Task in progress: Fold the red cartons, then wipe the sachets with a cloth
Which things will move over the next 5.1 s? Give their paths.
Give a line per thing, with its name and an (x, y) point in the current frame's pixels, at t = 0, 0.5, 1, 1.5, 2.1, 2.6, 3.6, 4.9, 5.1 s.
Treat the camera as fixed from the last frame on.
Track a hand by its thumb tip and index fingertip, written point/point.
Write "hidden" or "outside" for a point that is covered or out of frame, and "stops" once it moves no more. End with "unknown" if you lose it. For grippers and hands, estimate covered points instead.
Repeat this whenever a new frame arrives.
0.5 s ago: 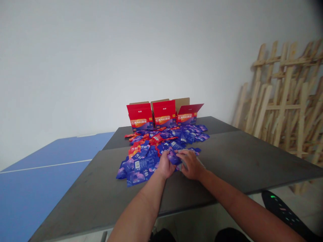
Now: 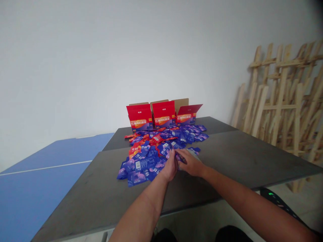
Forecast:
grey cloth: (196, 157) (196, 157) (196, 157) (196, 157) (188, 164) (189, 166) (194, 156) (189, 159) (182, 166)
purple sachet: (180, 157) (221, 146) (225, 147) stops
purple sachet: (194, 151) (194, 151) (192, 148) (191, 138) (171, 151) (170, 153) (182, 160) (175, 155) (173, 156)
right hand: (179, 161)/(175, 150) (214, 149)/(215, 146) (194, 144)/(196, 147) (198, 130)/(200, 131) (181, 153)/(181, 148) (183, 161)/(179, 158) (191, 147)/(188, 145) (187, 149)/(185, 147) (177, 165)/(174, 162)

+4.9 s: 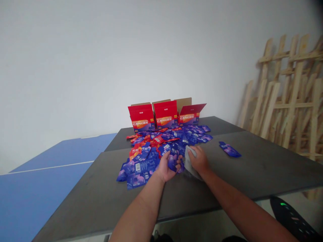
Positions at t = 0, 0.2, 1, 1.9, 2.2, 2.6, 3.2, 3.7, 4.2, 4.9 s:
grey cloth: (190, 164) (181, 171) (188, 164) (186, 170) (188, 167) (185, 166) (184, 167) (189, 164) (197, 160) (197, 160)
purple sachet: (175, 159) (173, 159) (178, 158) (177, 162) (179, 162) (172, 158) (177, 165) (180, 163) (177, 164) (238, 143)
left hand: (172, 150)/(178, 154) (171, 149)/(175, 154) (178, 153)/(179, 152) (179, 154)/(180, 152) (182, 156)/(185, 155) (170, 148)/(178, 152) (177, 152)/(185, 160) (184, 163)/(185, 156) (175, 152)/(182, 154) (180, 154)/(181, 155)
right hand: (189, 151)/(187, 149) (178, 168)/(174, 165) (190, 148)/(190, 147) (182, 159)/(179, 156) (188, 152)/(185, 150) (185, 157)/(183, 153) (181, 161)/(178, 157) (190, 150)/(188, 148) (178, 168)/(172, 161) (236, 144)/(233, 139)

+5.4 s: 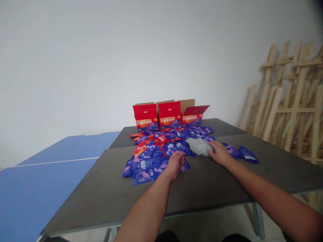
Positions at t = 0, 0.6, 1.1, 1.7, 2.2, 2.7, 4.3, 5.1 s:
grey cloth: (200, 147) (199, 159) (201, 160) (205, 148) (177, 161) (183, 160) (195, 156) (183, 162)
purple sachet: (185, 165) (185, 165) (183, 164) (173, 155) (175, 162) (177, 168) hidden (176, 165)
left hand: (183, 154)/(184, 154) (178, 152)/(179, 151) (189, 172)/(181, 158) (167, 145)/(175, 148) unknown
right hand: (208, 150)/(207, 144) (200, 154)/(202, 153) (205, 164)/(196, 149) (202, 152)/(201, 144) (178, 171)/(176, 165) (181, 164)/(180, 161) (192, 151)/(194, 155) (180, 168)/(182, 167)

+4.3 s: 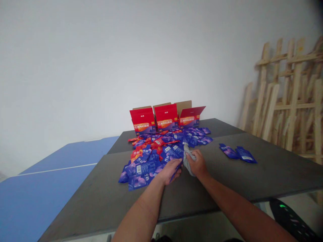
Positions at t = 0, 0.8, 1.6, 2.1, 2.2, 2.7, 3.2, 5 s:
grey cloth: (188, 160) (177, 166) (179, 165) (178, 166) (180, 163) (186, 159) (178, 163) (187, 159)
purple sachet: hidden (171, 169) (170, 164) (173, 175) (174, 171) (169, 160) (172, 167) (174, 167)
right hand: (187, 154)/(190, 158) (176, 172)/(178, 171) (179, 168)/(181, 167) (177, 168)/(178, 167) (179, 164)/(181, 163) (186, 155)/(190, 157) (177, 166)/(180, 166) (186, 154)/(190, 157)

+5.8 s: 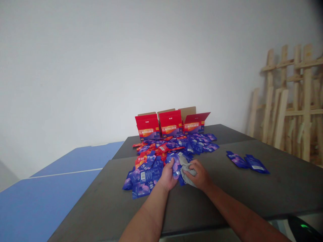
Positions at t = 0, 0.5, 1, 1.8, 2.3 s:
grey cloth: (186, 171) (186, 170) (194, 164) (181, 177) (193, 167)
purple sachet: (176, 168) (178, 173) (182, 175) (176, 183) (177, 175)
left hand: (175, 157)/(184, 159) (180, 161)/(186, 161) (182, 164)/(188, 166) (177, 159)/(187, 166) (178, 162)/(184, 166)
right hand: (185, 170)/(189, 171) (185, 170)/(189, 171) (193, 160)/(197, 163) (181, 180)/(183, 178) (191, 162)/(194, 164)

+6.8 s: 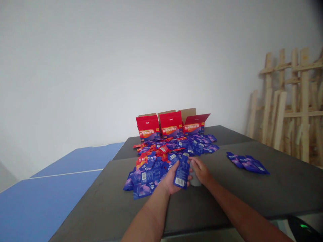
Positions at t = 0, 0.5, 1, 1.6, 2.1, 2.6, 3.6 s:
grey cloth: (194, 176) (188, 166) (180, 175) (188, 168) (195, 164) (180, 177) (192, 167)
purple sachet: (182, 173) (171, 165) (175, 169) (182, 175) (179, 170) (178, 179) (170, 162)
left hand: (178, 161)/(189, 165) (165, 156)/(174, 155) (176, 159)/(186, 164) (186, 172)/(187, 166) (179, 165)/(185, 164) (181, 163)/(188, 170) (170, 159)/(170, 157)
right hand: (191, 162)/(187, 159) (191, 167)/(188, 159) (182, 180)/(176, 175) (188, 168)/(183, 163) (195, 161)/(192, 157) (182, 179)/(176, 175) (193, 163)/(191, 159)

